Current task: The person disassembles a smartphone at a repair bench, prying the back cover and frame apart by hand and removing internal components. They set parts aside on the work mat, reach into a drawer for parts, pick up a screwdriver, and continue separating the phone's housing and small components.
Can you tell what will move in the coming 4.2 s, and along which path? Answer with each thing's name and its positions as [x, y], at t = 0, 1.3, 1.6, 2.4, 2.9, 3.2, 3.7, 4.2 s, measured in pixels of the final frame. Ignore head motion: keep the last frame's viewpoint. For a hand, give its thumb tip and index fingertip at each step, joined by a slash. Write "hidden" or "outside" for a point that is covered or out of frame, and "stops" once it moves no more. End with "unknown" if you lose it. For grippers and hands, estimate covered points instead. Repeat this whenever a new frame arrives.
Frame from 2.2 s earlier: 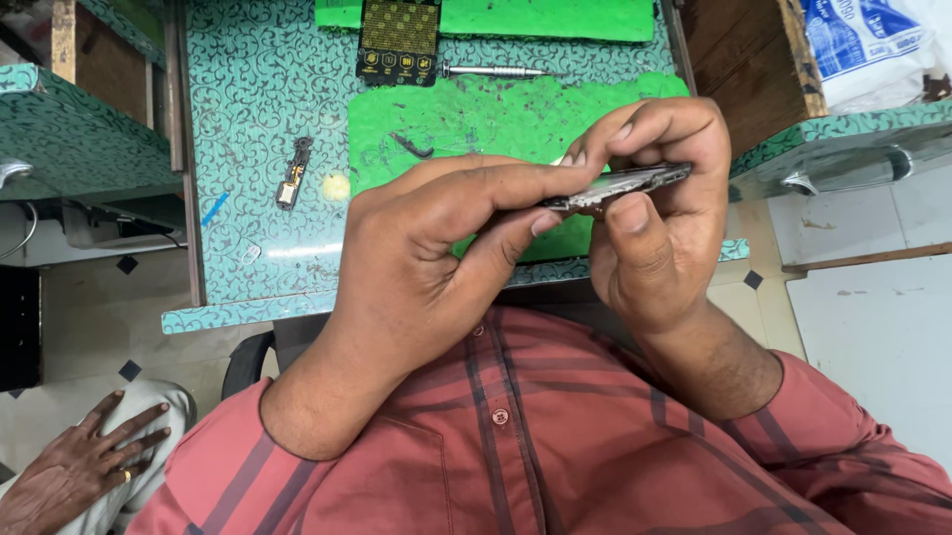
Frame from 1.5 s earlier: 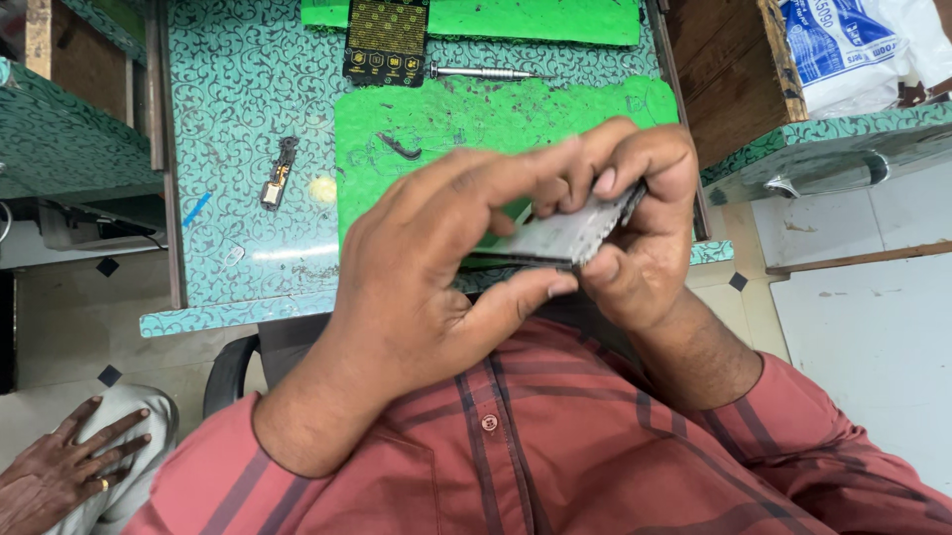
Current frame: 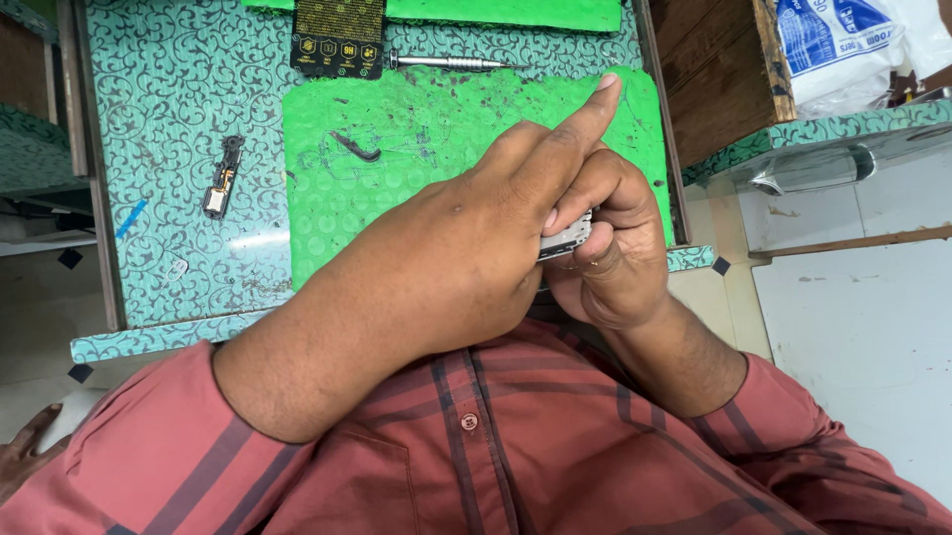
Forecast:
silver and black phone frame: [553, 241] [535, 265] [542, 239] [528, 269] [549, 271] [551, 267] [514, 201] [486, 192]
left hand: [564, 237]/[605, 89] [510, 268]/[555, 53] [511, 240]/[555, 70] [538, 276]/[525, 68] [541, 256]/[568, 90] [543, 260]/[584, 102] [501, 240]/[488, 44] [506, 249]/[439, 63]
right hand: [604, 248]/[567, 234] [572, 267]/[538, 252] [581, 236]/[547, 232] [576, 283]/[553, 242] [585, 274]/[563, 252] [587, 274]/[568, 251] [577, 230]/[580, 126] [522, 230]/[525, 172]

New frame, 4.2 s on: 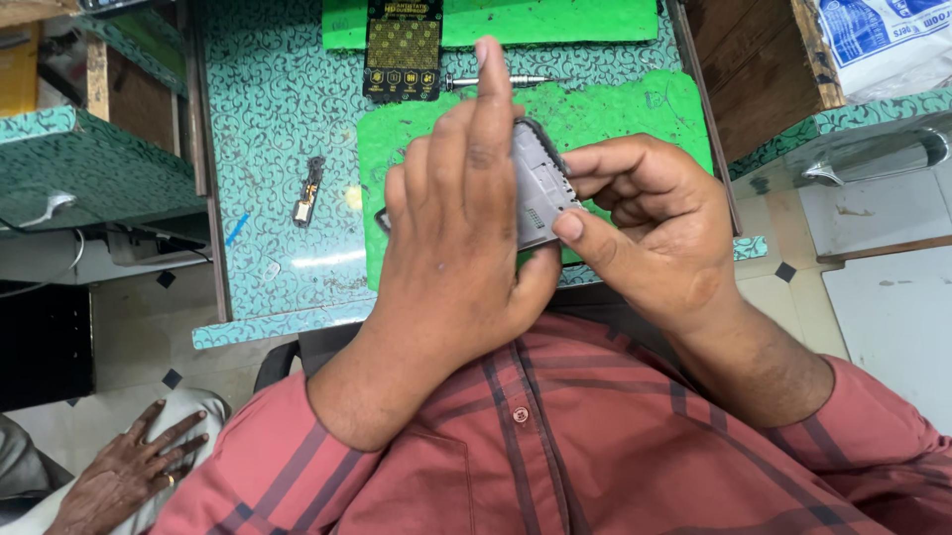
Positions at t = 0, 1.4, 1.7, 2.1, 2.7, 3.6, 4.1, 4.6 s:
silver and black phone frame: [530, 190] [473, 226] [477, 231] [500, 262] [489, 230] [495, 274] stops
left hand: [551, 245]/[482, 71] [473, 236]/[452, 118] [476, 246]/[467, 127] [476, 277]/[466, 122] [484, 248]/[458, 109] [474, 293]/[437, 105] [487, 294]/[464, 121] [489, 289]/[473, 125]
right hand: [566, 226]/[567, 173] [501, 218]/[505, 191] [502, 220]/[505, 190] [544, 250]/[496, 220] [519, 236]/[503, 201] [551, 274]/[493, 234] [524, 267]/[510, 253] [513, 262]/[515, 242]

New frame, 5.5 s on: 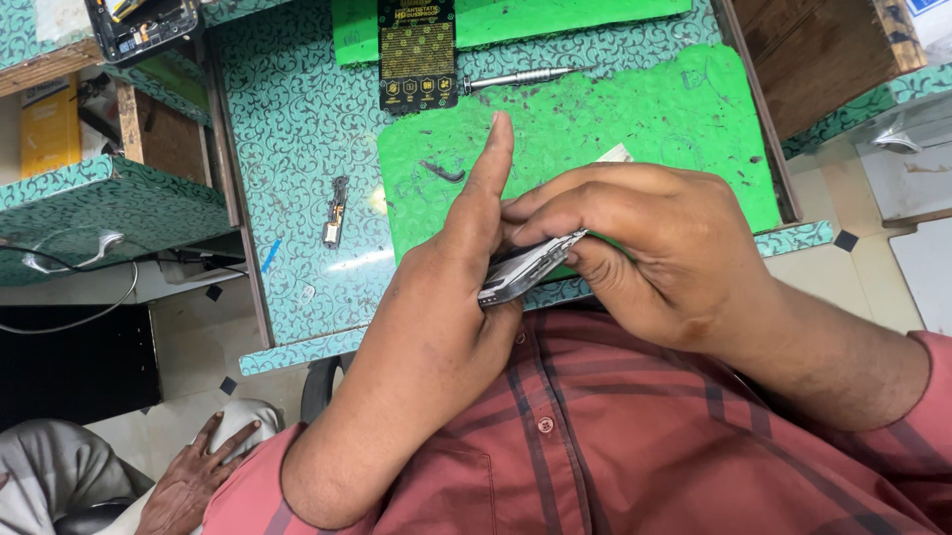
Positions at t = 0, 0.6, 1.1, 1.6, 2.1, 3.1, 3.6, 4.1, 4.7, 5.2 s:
silver and black phone frame: [525, 269] [543, 298] [537, 273] [540, 274] [534, 277] [527, 266] [526, 265] [524, 261] [541, 244] [541, 249]
left hand: [507, 292]/[487, 113] [520, 320]/[509, 129] [518, 300]/[507, 116] [510, 303]/[511, 105] [496, 305]/[510, 115] [500, 290]/[520, 118] [499, 290]/[512, 123] [506, 284]/[521, 133] [519, 274]/[532, 97] [513, 275]/[519, 96]
right hand: [552, 242]/[533, 225] [601, 272]/[541, 260] [570, 257]/[550, 235] [584, 271]/[536, 247] [579, 273]/[530, 251] [564, 266]/[538, 241] [579, 262]/[540, 243] [564, 256]/[547, 236] [581, 246]/[554, 224] [593, 247]/[542, 238]

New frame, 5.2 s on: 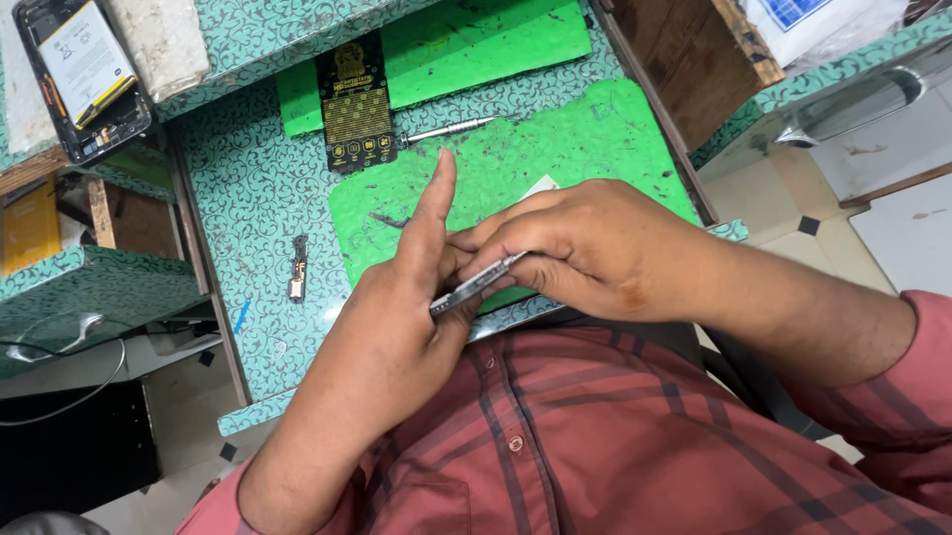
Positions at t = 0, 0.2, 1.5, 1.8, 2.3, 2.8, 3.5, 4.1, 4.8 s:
silver and black phone frame: [474, 284] [469, 280] [501, 304] [495, 295] [502, 303] [505, 259] [510, 283] [491, 313] [490, 317]
left hand: [457, 309]/[431, 154] [461, 302]/[424, 148] [465, 329]/[459, 163] [469, 320]/[458, 155] [478, 326]/[461, 163] [475, 255]/[484, 145] [501, 238]/[522, 161] [515, 272]/[516, 224] [513, 271]/[524, 227]
right hand: [521, 276]/[473, 274] [505, 275]/[476, 263] [542, 305]/[483, 292] [531, 297]/[474, 288] [529, 304]/[483, 282] [579, 188]/[532, 229] [505, 264]/[531, 296] [506, 298]/[542, 345] [501, 311]/[522, 347]

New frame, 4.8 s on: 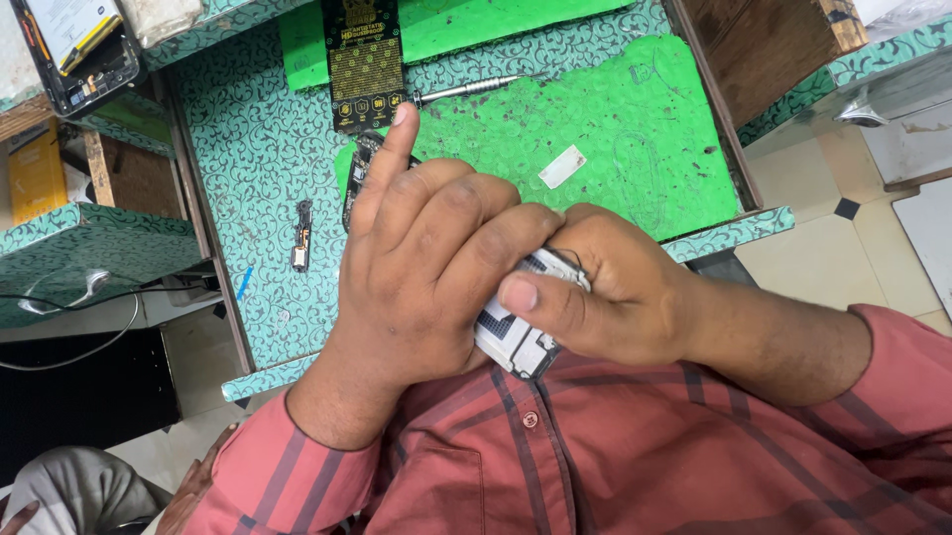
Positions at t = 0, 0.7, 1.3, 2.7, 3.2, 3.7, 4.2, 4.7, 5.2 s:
silver and black phone frame: [501, 302] [495, 297] [509, 281] [505, 225] [493, 232] [501, 224] [516, 249] [527, 231] [558, 249]
left hand: [529, 255]/[544, 206] [525, 247]/[555, 187] [532, 233]/[567, 177] [506, 249]/[593, 181] [498, 248]/[562, 196] [496, 248]/[571, 202] [509, 269]/[599, 211] [545, 251]/[566, 172] [578, 280]/[627, 168]
right hand: [514, 297]/[533, 333] [531, 254]/[581, 327] [541, 236]/[588, 307] [585, 216]/[594, 123] [550, 235]/[551, 187] [598, 210]/[576, 183] [617, 162]/[606, 177] [615, 160]/[607, 150] [648, 151]/[648, 121]

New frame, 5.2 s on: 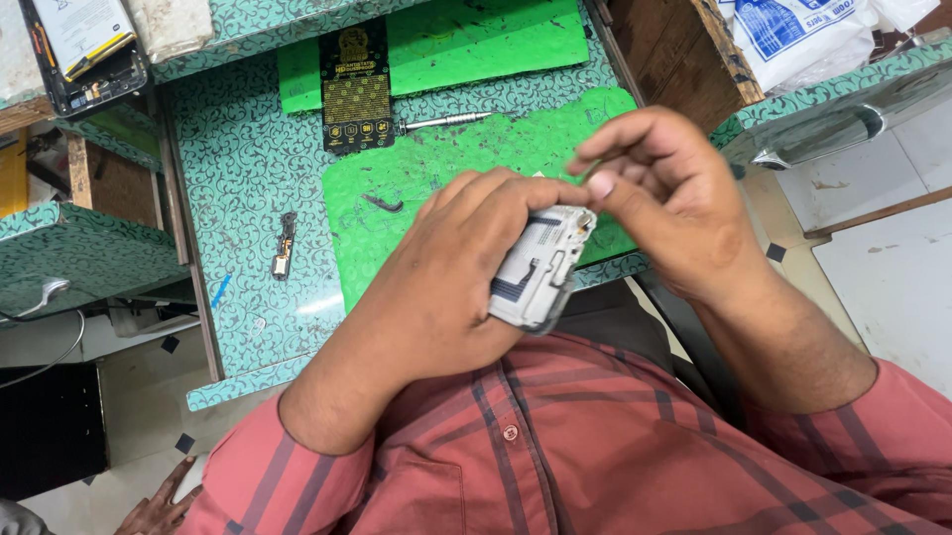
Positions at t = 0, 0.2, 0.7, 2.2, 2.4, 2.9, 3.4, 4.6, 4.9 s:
silver and black phone frame: [524, 262] [547, 246] [555, 226] outside outside [639, 14] [688, 7] outside outside
left hand: [542, 292]/[581, 190] [524, 260]/[561, 158] [547, 295]/[564, 137] [685, 39]/outside [678, 38]/outside [643, 14]/outside [673, 0]/outside [724, 29]/[695, 8] [719, 34]/outside
right hand: [599, 183]/[599, 159] [639, 191]/[620, 173] [630, 191]/[608, 178] [721, 22]/outside [731, 15]/outside [747, 9]/outside outside outside outside

